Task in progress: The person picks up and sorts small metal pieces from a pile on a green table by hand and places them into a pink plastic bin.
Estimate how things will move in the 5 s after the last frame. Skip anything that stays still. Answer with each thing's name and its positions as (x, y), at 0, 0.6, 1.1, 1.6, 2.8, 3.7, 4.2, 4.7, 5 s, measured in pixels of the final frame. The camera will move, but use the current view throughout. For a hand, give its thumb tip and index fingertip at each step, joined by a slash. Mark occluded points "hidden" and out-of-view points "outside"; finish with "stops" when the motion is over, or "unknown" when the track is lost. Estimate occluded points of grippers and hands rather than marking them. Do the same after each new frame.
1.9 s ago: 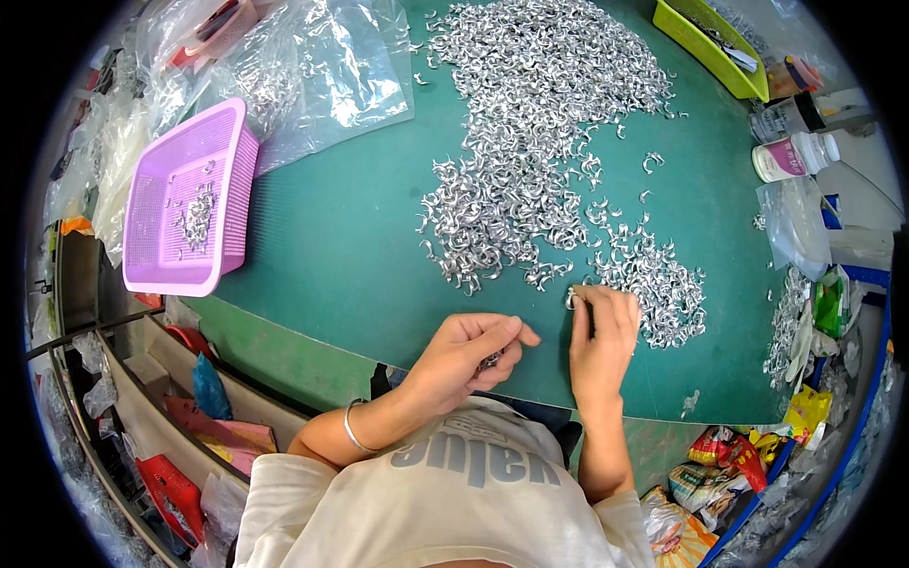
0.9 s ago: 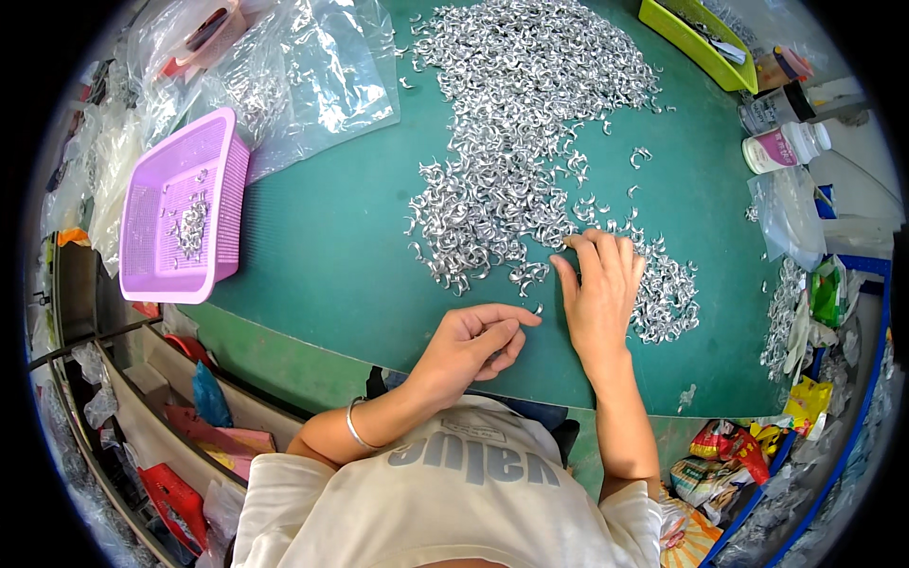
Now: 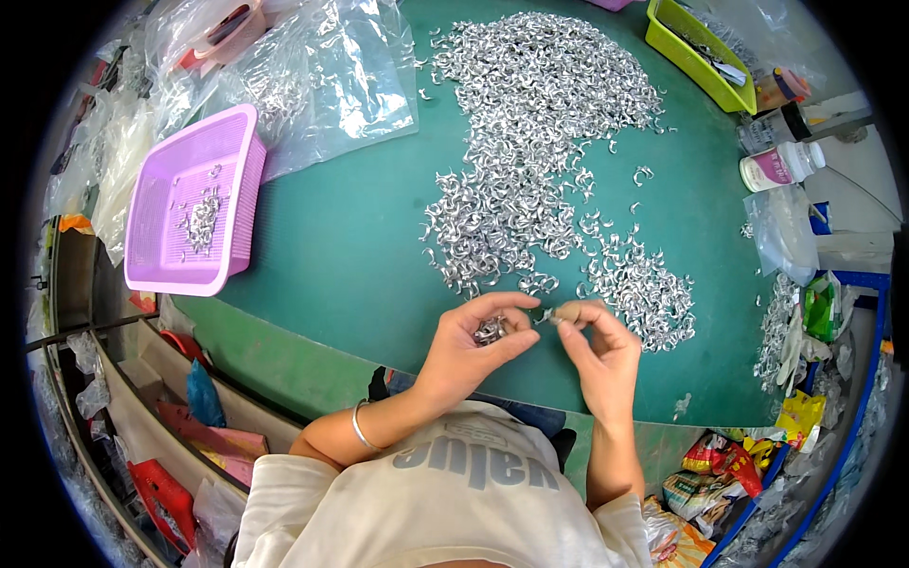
handful of small metal pieces: (490, 331) (495, 347) (504, 371) (492, 358) (487, 346) (491, 344) (494, 332) (486, 366) (485, 342)
small curved metal piece: (555, 321) (551, 350) (541, 357) hidden hidden hidden hidden hidden hidden
small curved metal piece: (544, 317) (544, 317) (544, 317) (544, 317) (544, 317) (553, 333) (548, 338) hidden hidden
small curved metal piece: hidden hidden hidden (564, 300) (515, 337) hidden hidden hidden hidden
left hand: (528, 331)/(536, 311) (536, 357)/(543, 342) (530, 346)/(538, 362) (513, 326)/(506, 343) (500, 322)/(509, 334) (512, 312)/(533, 319) (522, 331)/(532, 330) (498, 336)/(507, 352) (502, 304)/(501, 330)
right hand: (559, 328)/(564, 315) (554, 353)/(566, 341) (572, 335)/(577, 327) (557, 317)/(567, 296) (550, 337)/(565, 310) (565, 335)/(552, 323) (561, 340)/(546, 330) (555, 318)/(565, 299) (551, 300)/(553, 283)

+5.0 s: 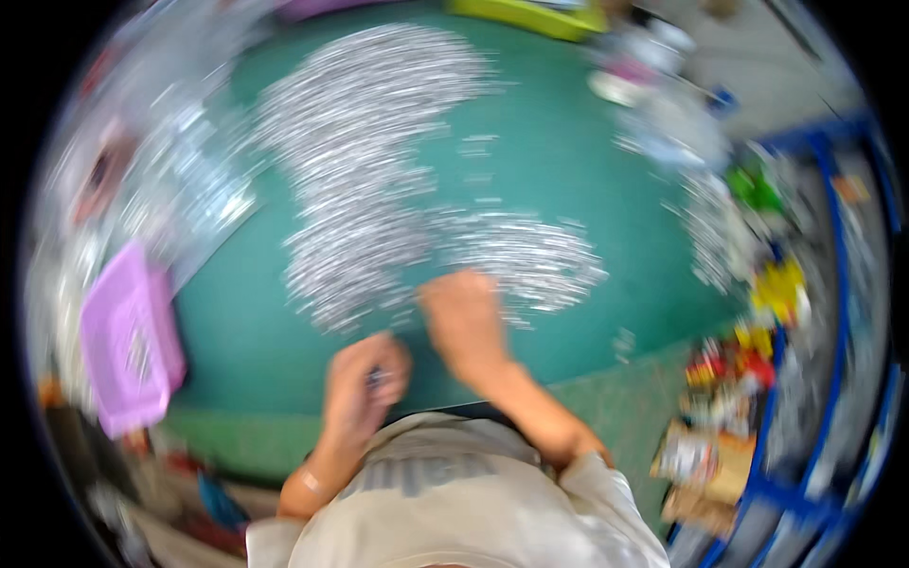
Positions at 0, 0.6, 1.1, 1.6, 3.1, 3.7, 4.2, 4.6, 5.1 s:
handful of small metal pieces: (375, 378) (448, 276) hidden hidden (385, 385) (414, 382) (390, 368) (403, 368) (419, 369)
small curved metal piece: hidden hidden hidden hidden (445, 367) (425, 362) hidden hidden hidden
left hand: (375, 338)/(385, 361) (470, 282)/(460, 270) (478, 258)/(469, 245) (495, 248)/(482, 249) (427, 371)/(431, 361) (420, 350)/(436, 357) (384, 324)/(403, 355) (438, 349)/(457, 350) (447, 354)/(466, 354)
right hand: (431, 309)/(426, 294) (491, 282)/(504, 283) (519, 280)/(527, 280) (528, 275)/(532, 271) (441, 372)/(452, 360) (491, 321)/(519, 281) (455, 360)/(446, 339) (502, 280)/(504, 268) (481, 298)/(484, 278)

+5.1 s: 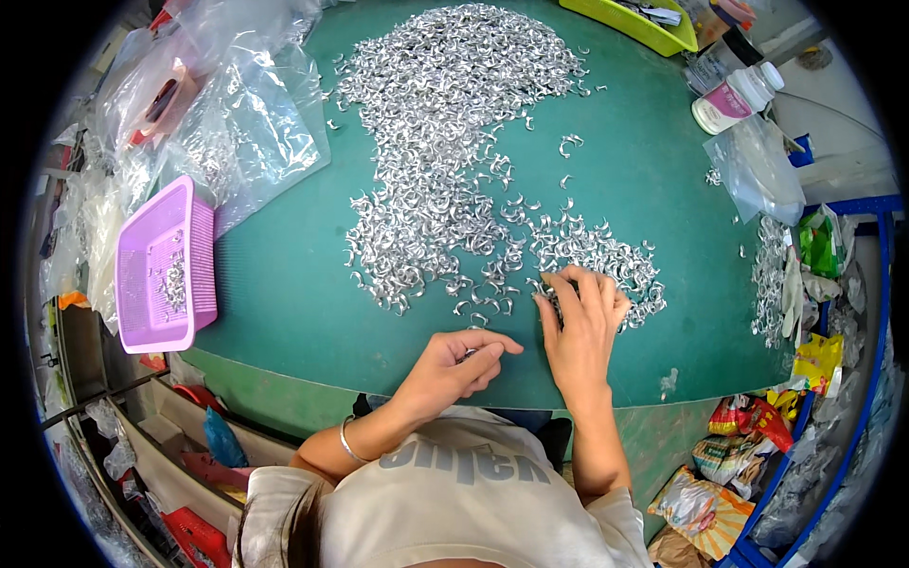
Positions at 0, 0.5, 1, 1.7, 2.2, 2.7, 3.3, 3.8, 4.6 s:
handful of small metal pieces: (466, 355) (473, 345) (472, 362) (444, 368) (151, 332) (437, 368) (444, 373) (441, 370) (438, 365)
small curved metal piece: hidden (540, 329) (531, 356) (511, 352) hidden hidden hidden hidden hidden
small curved metal piece: hidden hidden hidden hidden (519, 292) (505, 356) (511, 358) (515, 373) hidden
left hand: (499, 347)/(518, 351) (515, 345)/(522, 324) (518, 364)/(522, 357) (489, 367)/(492, 352) (157, 300)/(153, 294) (488, 367)/(490, 349) (496, 372)/(499, 354) (490, 378)/(497, 367) (441, 326)/(442, 352)
right hand: (546, 299)/(554, 279) (551, 329)/(557, 316) (543, 356)/(547, 339) (539, 352)/(544, 334) (529, 299)/(529, 286) (505, 365)/(513, 349) (506, 371)/(515, 352) (510, 380)/(514, 359) (527, 314)/(530, 299)

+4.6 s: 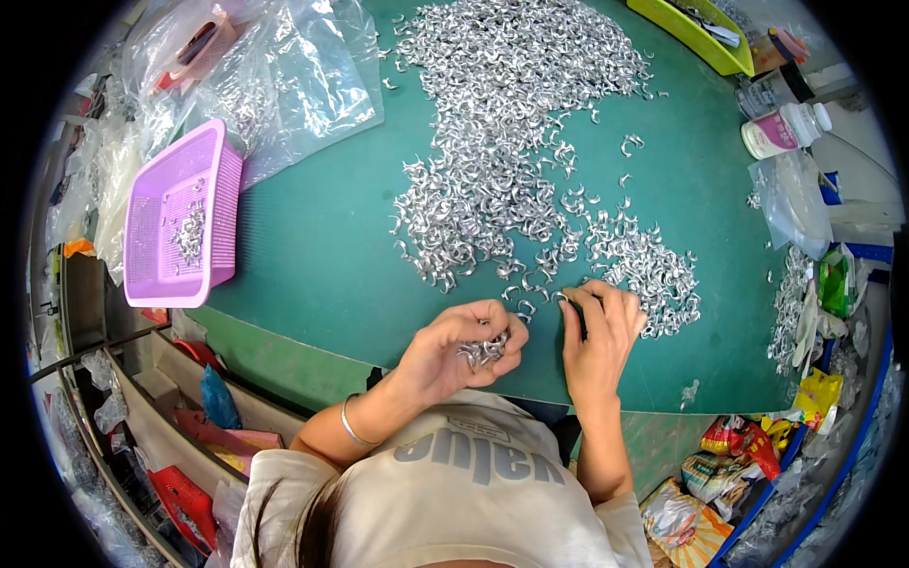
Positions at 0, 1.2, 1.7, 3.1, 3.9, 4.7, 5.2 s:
small curved metal piece: (560, 295) (555, 372) (506, 339) hidden hidden hidden hidden
small curved metal piece: hidden hidden hidden (545, 363) (509, 369) hidden hidden
small curved metal piece: hidden hidden hidden (589, 361) (560, 382) (542, 371) (542, 367)
left hand: (492, 310)/(488, 337) (545, 376)/(549, 361) (501, 323)/(515, 338) (521, 361)/(535, 357) (502, 359)/(526, 366) (526, 371)/(537, 356) (527, 372)/(532, 359)
right hand: (569, 306)/(576, 292) (555, 369)/(557, 360) (552, 308)/(557, 286) (578, 370)/(585, 362) (557, 389)/(565, 382) (545, 382)/(553, 359) (536, 379)/(552, 358)

